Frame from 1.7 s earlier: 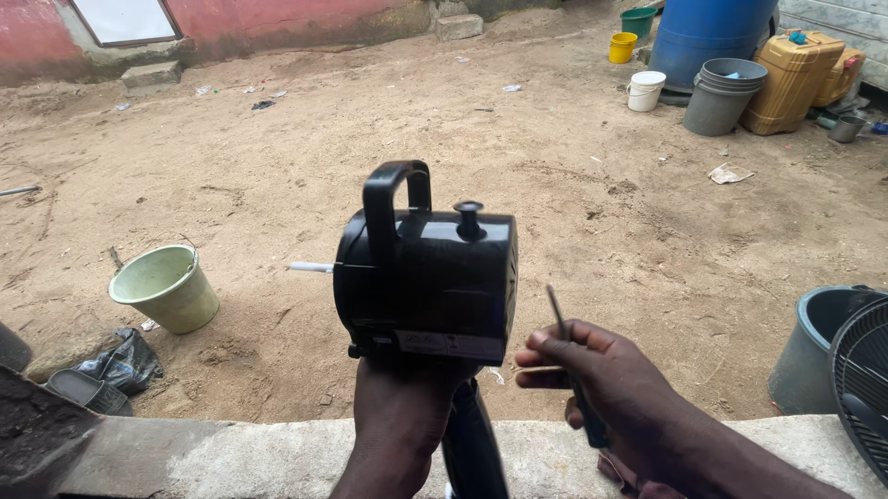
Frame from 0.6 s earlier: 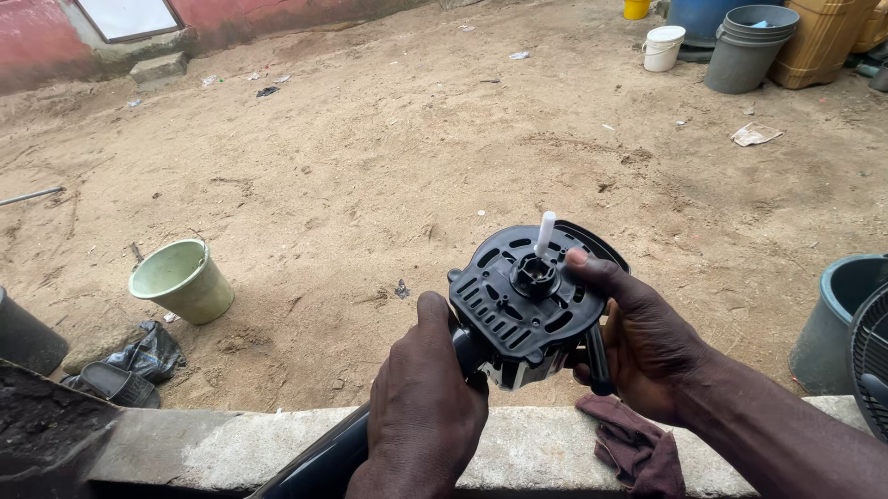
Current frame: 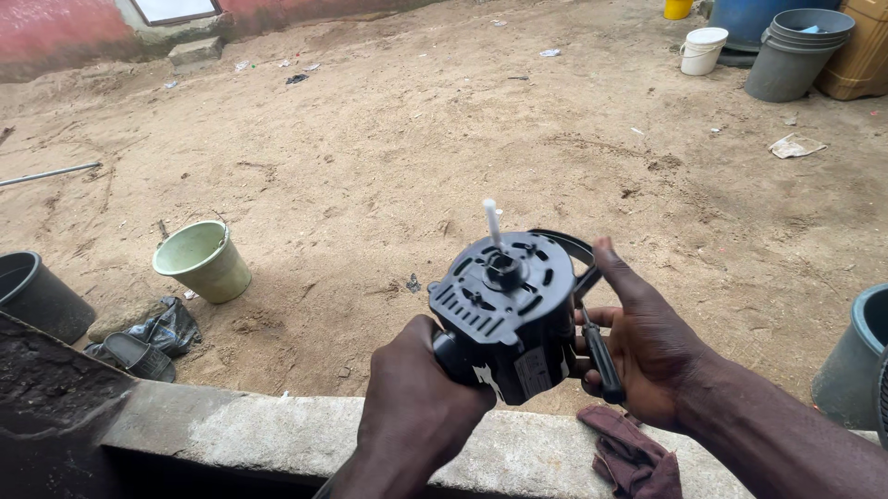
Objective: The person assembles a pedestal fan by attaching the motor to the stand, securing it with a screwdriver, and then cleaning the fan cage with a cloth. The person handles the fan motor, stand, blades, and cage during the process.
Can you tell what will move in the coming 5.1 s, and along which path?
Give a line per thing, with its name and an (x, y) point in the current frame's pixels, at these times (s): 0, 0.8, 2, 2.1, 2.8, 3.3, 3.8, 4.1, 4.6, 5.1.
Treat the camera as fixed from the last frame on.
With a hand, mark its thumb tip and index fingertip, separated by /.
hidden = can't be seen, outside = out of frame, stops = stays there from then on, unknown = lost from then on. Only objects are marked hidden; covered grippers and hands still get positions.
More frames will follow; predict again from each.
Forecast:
black fan motor with column: (499, 319) (401, 258) (277, 220) (281, 218) (227, 195) (233, 226) (348, 248) (363, 236) (366, 250) (369, 253)
black-handled screwdriver: (594, 340) (637, 227) (510, 384) (508, 385) (485, 406) (503, 284) (519, 205) (566, 197) (572, 193) (575, 193)
left hand: (489, 395)/(457, 349) (444, 322)/(439, 314) (333, 212)/(329, 230) (331, 219)/(317, 247) (287, 206)/(250, 226) (301, 241)/(270, 243) (400, 286)/(349, 263) (407, 286)/(357, 268) (416, 293)/(366, 278) (425, 296)/(378, 285)
right hand: (602, 244)/(564, 324) (584, 181)/(565, 192) (452, 414)/(466, 383) (456, 407)/(475, 384) (422, 442)/(467, 417) (415, 291)/(457, 308) (409, 204)/(458, 171) (458, 190)/(495, 169) (470, 194)/(503, 181) (483, 194)/(506, 178)

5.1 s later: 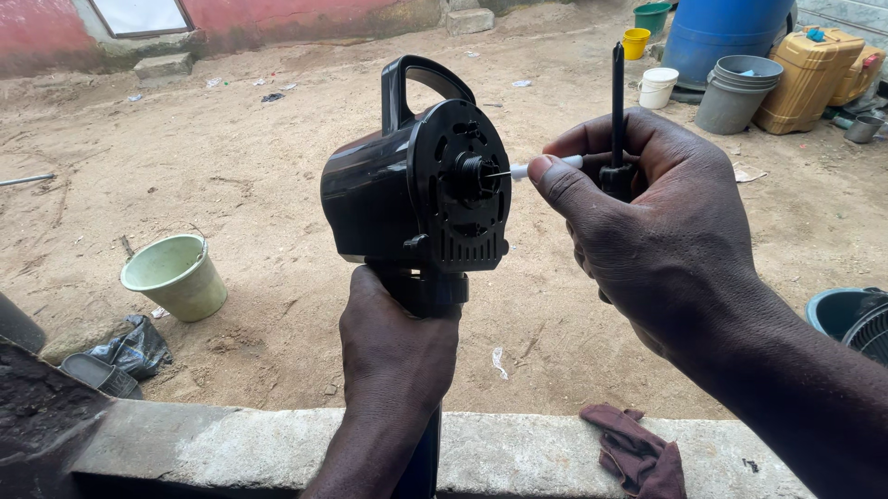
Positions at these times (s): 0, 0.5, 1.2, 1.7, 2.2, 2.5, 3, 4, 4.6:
black fan motor with column: (416, 236) (412, 229) (416, 234) (376, 224) (285, 182) (292, 195) (347, 205) (535, 416) (602, 416)
black-handled screwdriver: (617, 173) (621, 182) (618, 178) (569, 249) (533, 335) (540, 353) (562, 379) outside outside
left hand: (462, 281)/(411, 274) (467, 273)/(412, 265) (476, 281)/(423, 276) (440, 243)/(419, 249) (339, 187)/(298, 201) (347, 200)/(310, 218) (394, 217)/(344, 238) outside/(553, 491) outside/(628, 484)
right hand: (539, 174)/(550, 164) (544, 174)/(556, 159) (545, 175)/(555, 155) (524, 261)/(521, 254) (484, 413)/(522, 359) (494, 400)/(525, 373) (543, 431)/(555, 395) outside outside

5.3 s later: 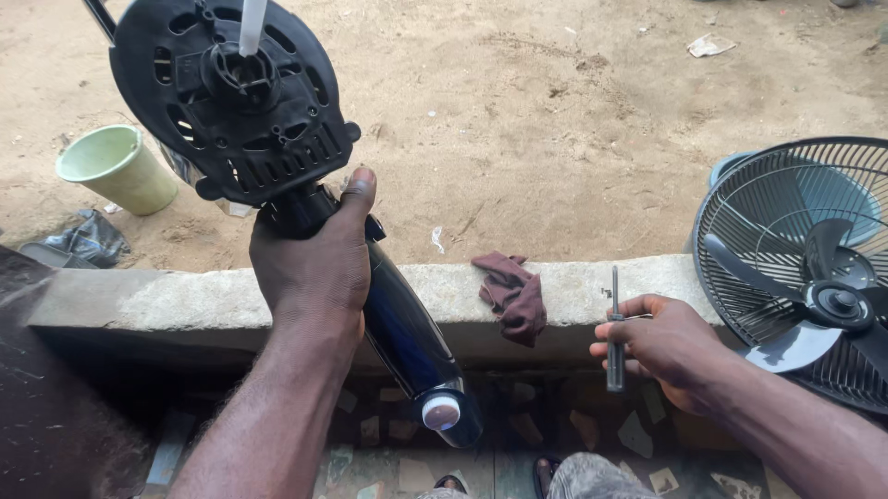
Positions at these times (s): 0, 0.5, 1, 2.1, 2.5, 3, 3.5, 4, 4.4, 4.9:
black fan motor with column: (291, 201) (336, 183) (357, 188) (202, 349) (131, 419) outside outside (0, 476) outside outside
black-handled screwdriver: (616, 333) (593, 297) (588, 305) (584, 280) (511, 303) (266, 379) outside outside outside outside
left hand: (369, 181)/(340, 201) (390, 150)/(377, 178) (410, 152)/(383, 204) (241, 274)/(246, 318) (178, 338)/(181, 371) outside outside outside outside outside
right hand: (608, 333)/(612, 323) (586, 300)/(600, 295) (583, 306)/(596, 305) (581, 278)/(598, 292) (561, 276)/(569, 291) (226, 423)/(255, 395) outside outside outside outside

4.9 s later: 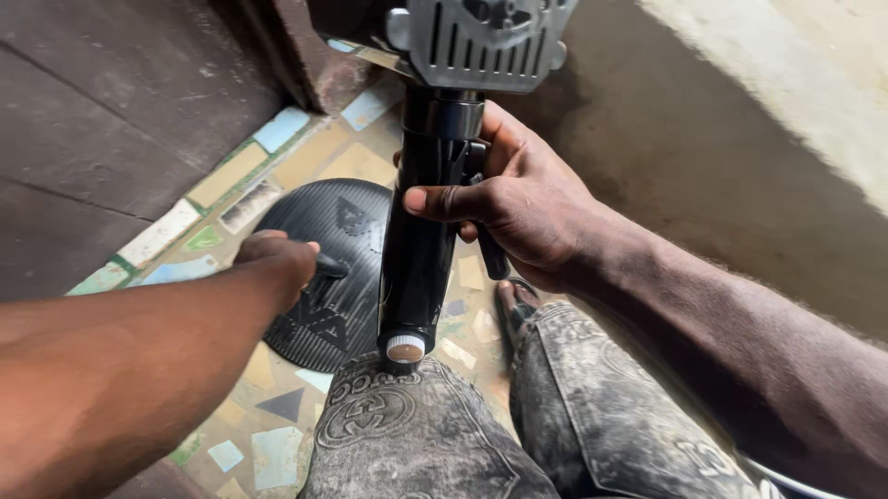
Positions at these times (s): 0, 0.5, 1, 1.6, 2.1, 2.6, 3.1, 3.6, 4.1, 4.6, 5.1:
black fan motor with column: (444, 132) (488, 101) outside hidden hidden hidden hidden hidden hidden hidden hidden
black-handled screwdriver: (487, 236) (521, 243) outside hidden hidden hidden hidden hidden hidden hidden hidden
round black fan base with pole: (337, 272) (374, 287) (580, 240) outside outside outside outside outside outside outside outside
left hand: (310, 242)/(278, 250) (346, 242)/(325, 233) outside unknown
right hand: (409, 204)/(425, 144) (442, 203)/(462, 133) outside unknown

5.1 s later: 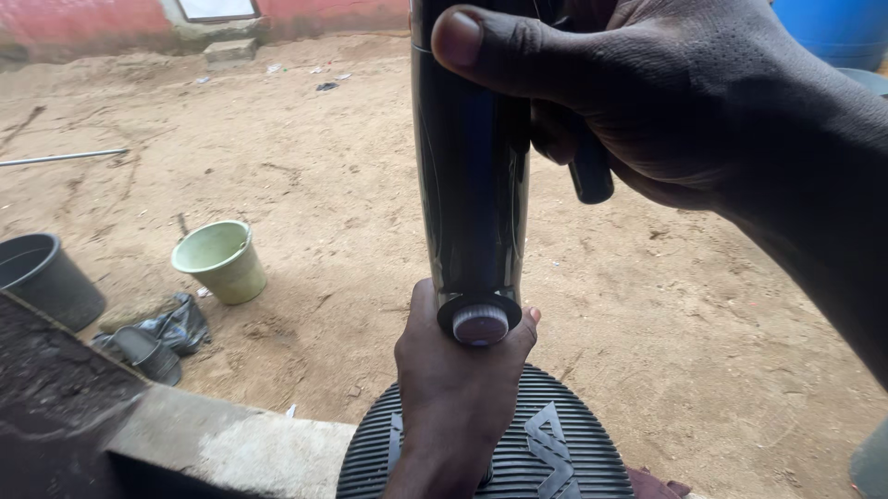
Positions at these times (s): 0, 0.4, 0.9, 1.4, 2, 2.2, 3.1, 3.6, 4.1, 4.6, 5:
black fan motor with column: (472, 159) (449, 139) (429, 135) (416, 124) (414, 149) (415, 153) (415, 168) (399, 163) (390, 167) (390, 166) (447, 139)
black-handled screwdriver: (587, 159) (648, 265) (614, 330) (574, 302) (567, 259) (564, 255) (559, 250) (559, 255) (560, 252) (555, 255) (593, 276)
round black fan base with pole: (499, 450) (536, 458) (552, 446) (558, 426) (558, 435) (557, 442) (570, 439) (580, 438) (582, 439) (573, 437) (553, 424)
left hand: (531, 328)/(486, 305) (529, 322)/(491, 297) (529, 327)/(509, 298) (547, 339)/(529, 319) (550, 344)/(525, 324) (550, 347)/(526, 331) (550, 348)/(525, 321) (555, 356)/(535, 330) (557, 368)/(541, 345) (550, 371)/(539, 347) (510, 325)/(512, 296)
right hand: (482, 78)/(497, 98) (588, 213)/(567, 230) (586, 312)/(555, 305) (580, 294)/(574, 307) (578, 228)/(578, 240) (573, 225)/(575, 236) (569, 216)/(569, 226) (562, 223)/(567, 239) (572, 216)/(560, 237) (556, 217)/(559, 241) (608, 296)/(599, 277)

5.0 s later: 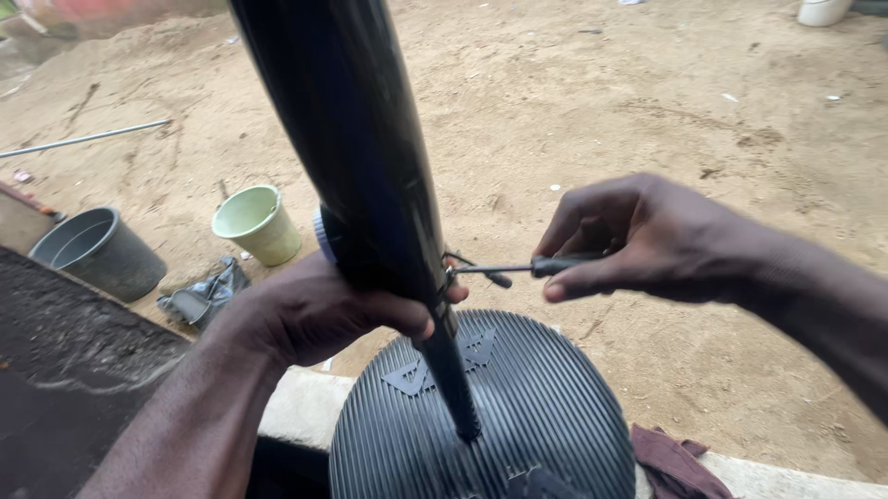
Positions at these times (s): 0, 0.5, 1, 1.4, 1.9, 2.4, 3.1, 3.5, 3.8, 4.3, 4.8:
black fan motor with column: (354, 139) (338, 154) (312, 155) (332, 153) (343, 133) (357, 134) (350, 144) (344, 141) (371, 130) (356, 132) (354, 133)
black-handled screwdriver: (544, 266) (526, 304) (516, 320) (525, 328) (525, 332) (544, 349) (565, 371) (528, 344) (539, 336) (547, 336) (552, 338)
round black fan base with pole: (470, 432) (450, 447) (461, 478) (494, 463) (492, 447) stops
left hand: (427, 335)/(445, 297) (444, 343)/(428, 328) (428, 352)/(421, 330) (447, 359)/(456, 302) (454, 360)/(463, 293) (456, 359)/(465, 295) (450, 371)/(461, 310) (468, 353)/(460, 317) (469, 322)/(457, 304) (470, 336)/(457, 319) (472, 341)/(457, 324)
right hand: (555, 290)/(555, 265) (530, 336)/(500, 307) (523, 337)/(495, 320) (555, 332)/(532, 331) (542, 373)/(515, 332) (549, 364)/(537, 348) (549, 348)/(512, 350) (536, 372)/(519, 347) (542, 377)/(520, 325) (540, 367)/(528, 339) (540, 370)/(532, 348)

